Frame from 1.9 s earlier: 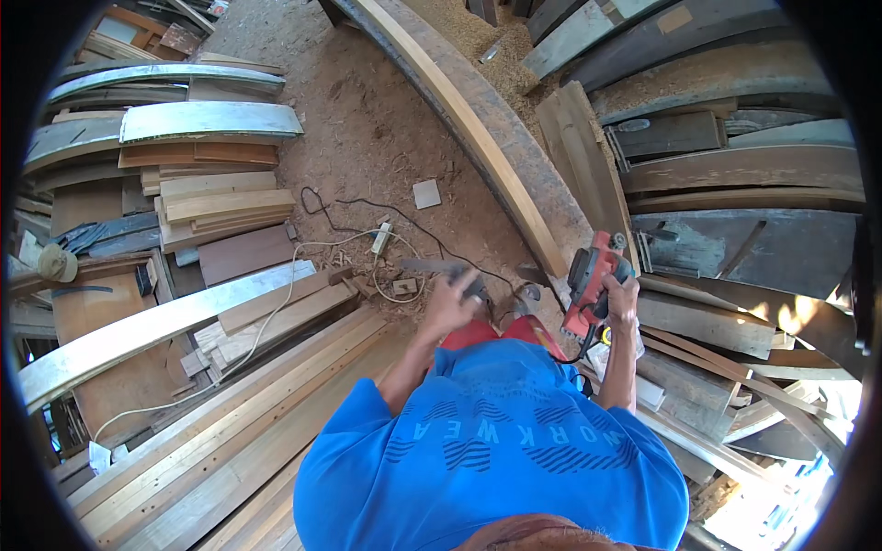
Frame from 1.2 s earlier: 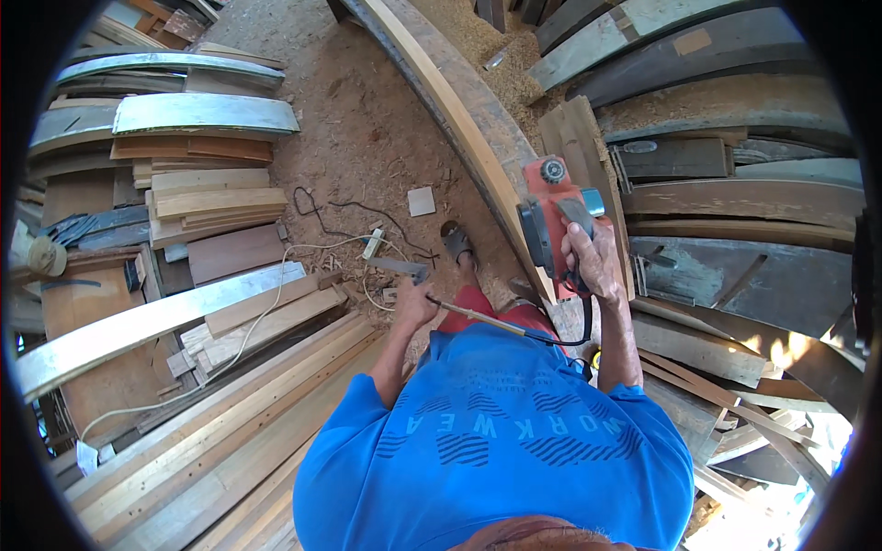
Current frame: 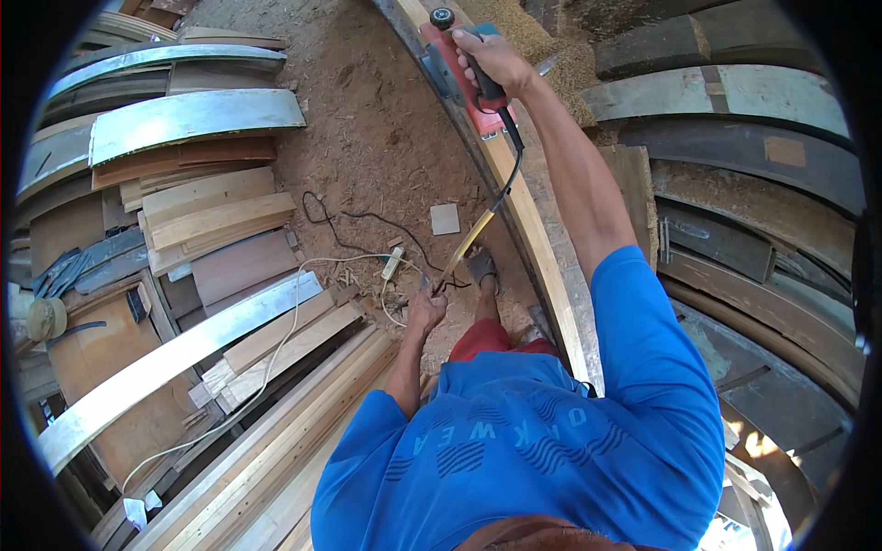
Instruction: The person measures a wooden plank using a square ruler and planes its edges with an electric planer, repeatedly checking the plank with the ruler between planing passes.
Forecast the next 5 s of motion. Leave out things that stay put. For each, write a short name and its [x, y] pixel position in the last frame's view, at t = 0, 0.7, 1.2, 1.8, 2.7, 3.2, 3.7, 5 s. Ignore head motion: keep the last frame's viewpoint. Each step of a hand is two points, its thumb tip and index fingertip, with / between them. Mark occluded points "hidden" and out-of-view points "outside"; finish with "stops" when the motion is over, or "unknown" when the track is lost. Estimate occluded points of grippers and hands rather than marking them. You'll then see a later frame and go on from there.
red electric planer: [466, 72] [537, 232] [436, 63] [441, 64] [480, 70] [629, 313] [632, 385] [611, 360]
long pale wooden plank: [430, 39] [430, 39] [430, 39] [430, 39] [430, 39] [496, 161] [542, 236] [509, 187]
metal square ruler with black handle: [423, 285] [462, 236] [447, 152] [435, 155] [429, 149] [478, 166] [541, 311] [492, 354]
left hand: [440, 297]/[436, 292] [479, 238]/[465, 227] [465, 153]/[459, 145] [467, 147]/[453, 140] [462, 134]/[448, 130] [502, 168]/[474, 154] [558, 318]/[540, 295] [504, 357]/[495, 372]
right hand: [452, 40]/[460, 60] [544, 250]/[543, 255] [430, 47]/[440, 68] [445, 53]/[454, 73] [511, 48]/[495, 70] [646, 316]/[635, 319] [631, 388]/[631, 379] [591, 367]/[605, 349]

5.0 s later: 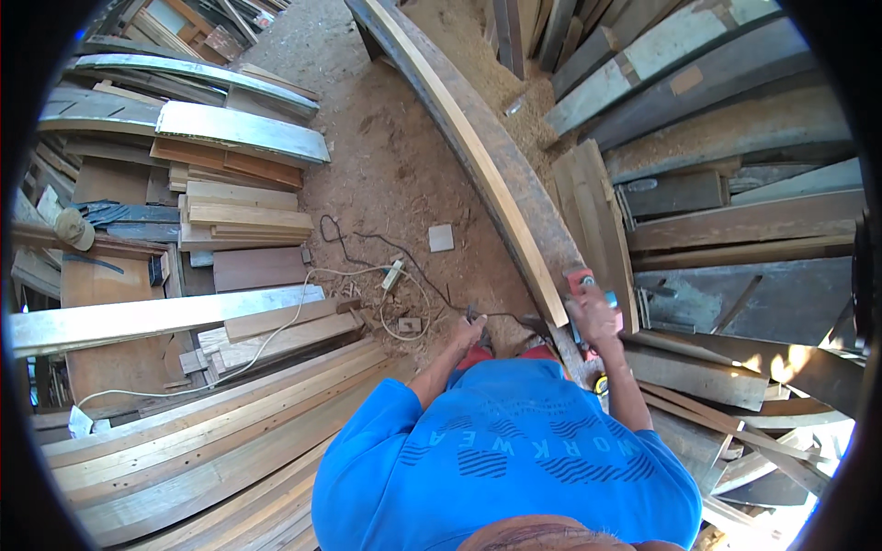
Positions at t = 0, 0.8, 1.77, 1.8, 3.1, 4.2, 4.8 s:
long pale wooden plank: [470, 145] [442, 110] [389, 70] [390, 72] [389, 115] [418, 53] [406, 142]
metal square ruler with black handle: [473, 314] [464, 263] [265, 211] [259, 211] [302, 56] [253, 204] [298, 276]
left hand: [484, 316]/[477, 334] [490, 280]/[484, 270] [267, 251]/[264, 235] [260, 252]/[257, 237] [292, 119]/[294, 109] [275, 218]/[284, 218] [351, 254]/[367, 197]
right hand: [568, 307]/[579, 291] [541, 357]/[575, 290] [334, 341]/[403, 218] [336, 341]/[403, 221] [355, 371]/[413, 305] [411, 364]/[543, 161] [386, 463]/[441, 346]

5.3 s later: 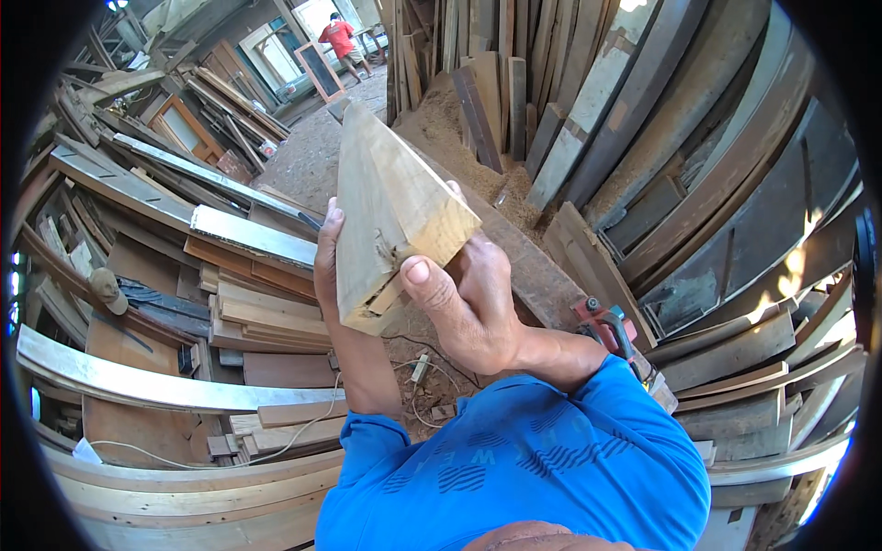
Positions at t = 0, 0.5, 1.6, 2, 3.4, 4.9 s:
red electric planer: [604, 325] [604, 325] [604, 325] [604, 325] [594, 330] [511, 258]
long pale wooden plank: [386, 186] [371, 197] [444, 209] [460, 221] [440, 201] [440, 201]
metal square ruler with black handle: [310, 220] [305, 221] [531, 341] [534, 331] [528, 388] [495, 405]
left hand: [334, 215]/[366, 189] [323, 212]/[361, 191] [546, 338]/[541, 343] [555, 331]/[548, 335] [565, 396]/[535, 384] [515, 410]/[509, 409]
right hand: [409, 273]/[403, 198] [419, 273]/[399, 212] [560, 366]/[568, 348] [565, 356]/[570, 341] [607, 332]/[605, 347] [507, 246]/[518, 264]

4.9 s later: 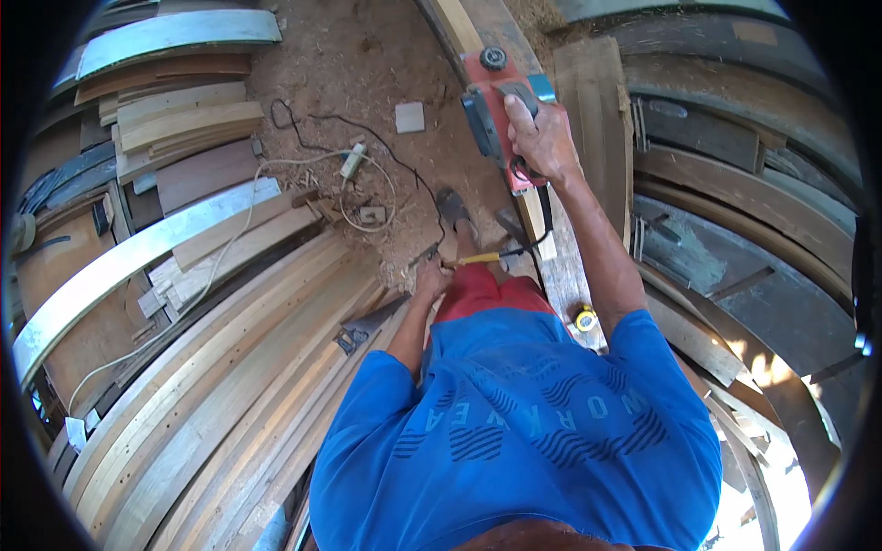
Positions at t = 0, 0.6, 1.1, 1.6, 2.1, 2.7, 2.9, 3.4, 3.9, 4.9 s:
red electric planer: [506, 116] [477, 53] [447, 8] outside outside outside outside outside outside outside
metal square ruler with black handle: [427, 255] [406, 221] [382, 200] [363, 181] [343, 142] [302, 106] [297, 93] [300, 67] [294, 42] [279, 15]
left hand: [449, 269]/[443, 263] [427, 234]/[422, 231] [405, 210]/[398, 215] [387, 187]/[382, 192] [364, 146]/[358, 154] [326, 104]/[322, 110] [319, 92]/[313, 99] [321, 67]/[315, 74] [312, 42]/[305, 49] [299, 13]/[293, 20]
right hand: [508, 100]/[513, 126] [477, 29]/[483, 55] outside/[454, 9] outside outside outside outside outside outside unknown

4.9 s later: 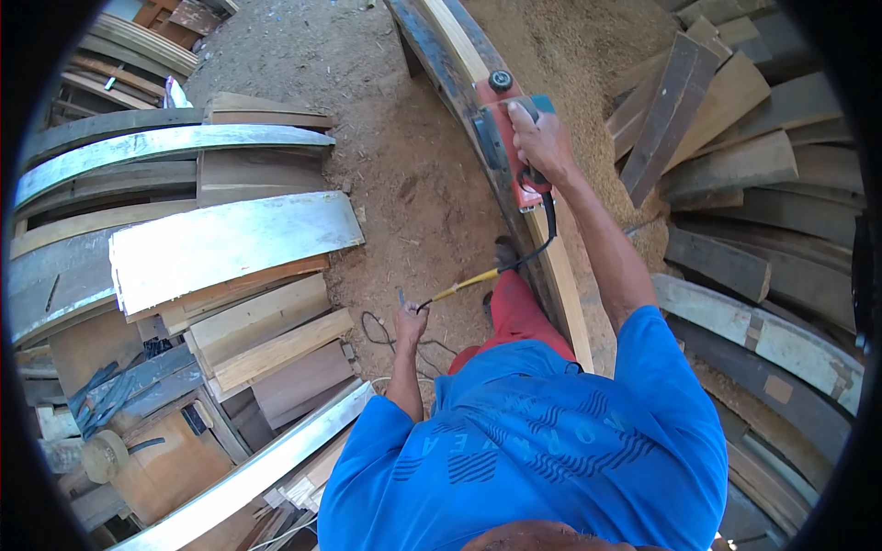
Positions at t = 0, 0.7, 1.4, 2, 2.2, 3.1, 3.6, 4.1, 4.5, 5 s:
red electric planer: [511, 138] [477, 69] [456, 31] outside outside outside outside outside [551, 48] [588, 187]
metal square ruler with black handle: [402, 298] [388, 258] [375, 216] [376, 160] [375, 145] [403, 28] [392, 41] [395, 39] [398, 20] [380, 28]
left hand: [428, 304]/[422, 312] [411, 261]/[405, 268] [396, 220]/[388, 226] [395, 166]/[388, 173] [392, 153]/[386, 159] [417, 26]/[405, 30] [420, 32]/[402, 37] [422, 29]/[405, 35] [410, 10]/[389, 18] [391, 29]/[372, 18]
right hand: [514, 107]/[522, 141] [471, 42]/[486, 74] [448, 6]/[463, 37] outside/[442, 1] outside outside outside outside [579, 38]/[567, 51] [627, 191]/[611, 190]

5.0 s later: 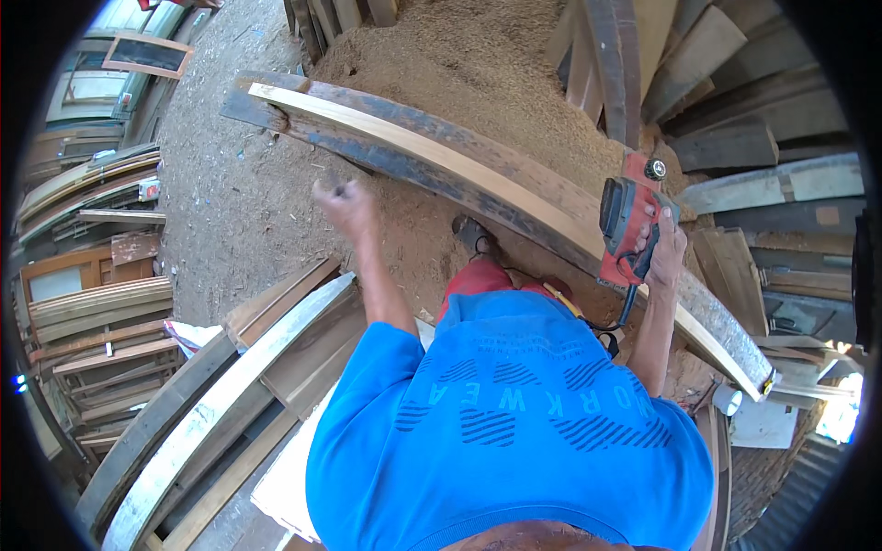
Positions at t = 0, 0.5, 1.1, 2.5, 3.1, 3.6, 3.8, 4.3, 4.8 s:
red electric planer: [634, 220] [653, 271] [646, 267] [666, 469] [708, 454] [749, 442] [762, 428] [764, 370] [769, 378]
long pale wooden plank: [510, 193] [510, 193] [510, 193] [688, 315] [694, 329] [697, 344] [698, 344] [724, 366] [728, 370]
metal square ruler with black handle: [335, 187] [428, 155] [459, 129] [701, 280] [737, 322] [741, 326] [741, 327] [756, 361] [703, 415]
left hand: [347, 181]/[318, 182] [416, 196]/[410, 197] [438, 176]/[435, 169] [689, 317]/[704, 290] [722, 356]/[735, 327] [728, 370]/[738, 338] [730, 372]/[740, 338] [758, 365]/[755, 354] [718, 400]/[713, 409]
right hand: [668, 208]/[650, 207] [680, 260]/[662, 258] [674, 259]/[657, 257] [675, 471]/[666, 467] [715, 456]/[708, 453] [755, 442]/[753, 441] [768, 426]/[765, 425] [763, 377]/[763, 370] [767, 377]/[775, 361]

